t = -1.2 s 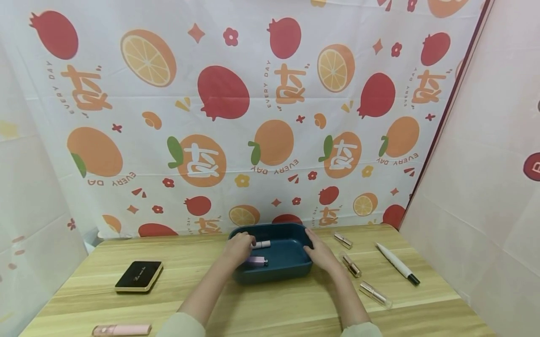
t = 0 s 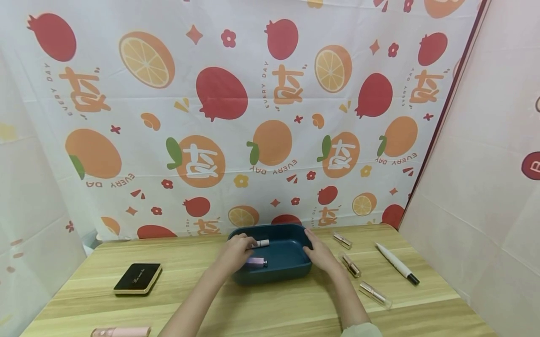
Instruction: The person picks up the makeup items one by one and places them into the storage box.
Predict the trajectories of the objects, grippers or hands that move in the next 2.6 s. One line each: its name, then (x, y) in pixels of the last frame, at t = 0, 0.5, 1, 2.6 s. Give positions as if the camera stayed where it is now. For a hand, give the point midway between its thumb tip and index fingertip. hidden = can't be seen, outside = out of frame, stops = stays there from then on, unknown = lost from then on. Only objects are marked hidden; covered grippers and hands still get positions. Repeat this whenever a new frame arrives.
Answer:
left hand: (241, 251) (237, 253) (226, 257) (160, 281)

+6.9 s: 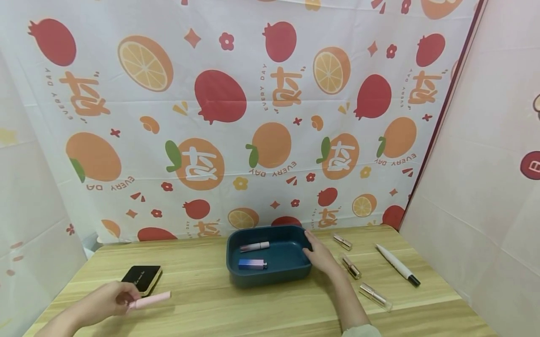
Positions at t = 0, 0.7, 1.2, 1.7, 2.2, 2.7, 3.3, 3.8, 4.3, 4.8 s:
light pink makeup tube: hidden (156, 294) (161, 289) (165, 287) (172, 277) (181, 273) (189, 269) (197, 268) (205, 266) (216, 260)

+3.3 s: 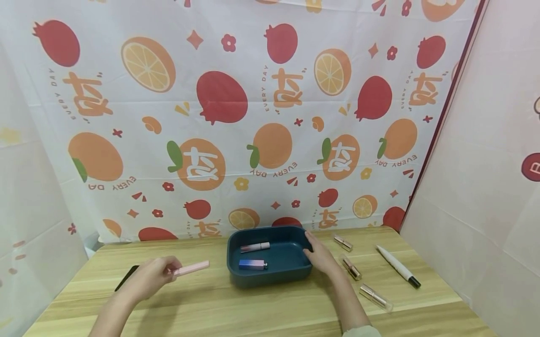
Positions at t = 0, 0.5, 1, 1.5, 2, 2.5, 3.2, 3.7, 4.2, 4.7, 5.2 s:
light pink makeup tube: (190, 269) (197, 268) (205, 266) (216, 259) (228, 257) (240, 256) (253, 254) (258, 249) (259, 249) (259, 251) (257, 253)
left hand: (163, 276) (171, 274) (180, 273) (191, 267) (203, 264) (214, 261) (229, 259) (235, 251) (237, 251) (237, 252) (244, 248)

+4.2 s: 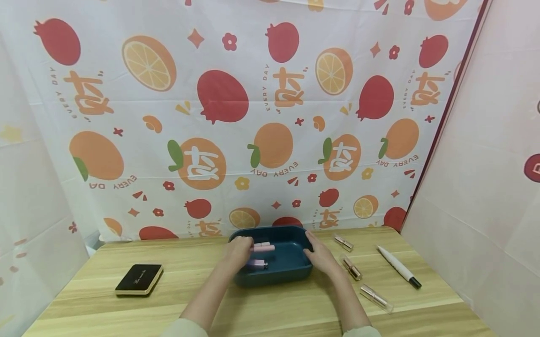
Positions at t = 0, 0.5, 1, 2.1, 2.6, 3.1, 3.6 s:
left hand: (237, 251) (238, 252) (244, 247) (235, 249) (227, 242) (211, 240) (195, 244)

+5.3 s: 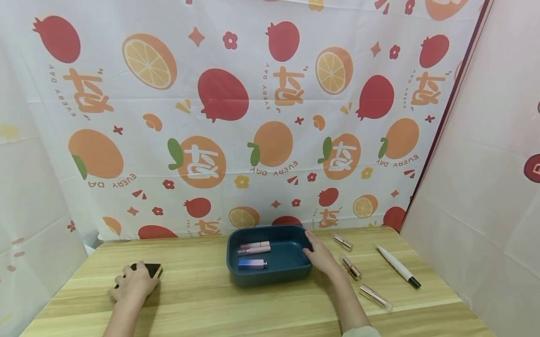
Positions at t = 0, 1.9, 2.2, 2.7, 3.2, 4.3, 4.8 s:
black compact with gold trim: (141, 276) (158, 264) (165, 260) (178, 256) (187, 253) (203, 252) (211, 250)
left hand: (133, 275) (150, 261) (156, 258) (168, 253) (176, 252) (191, 252) (198, 251)

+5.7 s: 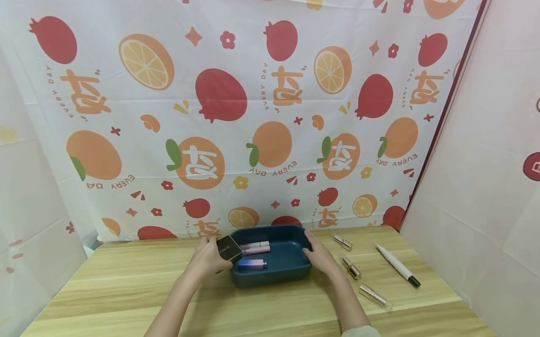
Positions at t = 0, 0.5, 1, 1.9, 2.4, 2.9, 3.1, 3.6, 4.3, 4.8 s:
black compact with gold trim: (227, 250) (235, 247) (241, 246) (252, 246) (261, 245) (272, 245) (277, 247) (283, 251) (287, 255) (288, 257)
left hand: (209, 253) (219, 251) (224, 250) (236, 250) (246, 248) (257, 249) (262, 250) (268, 252) (273, 257) (276, 253)

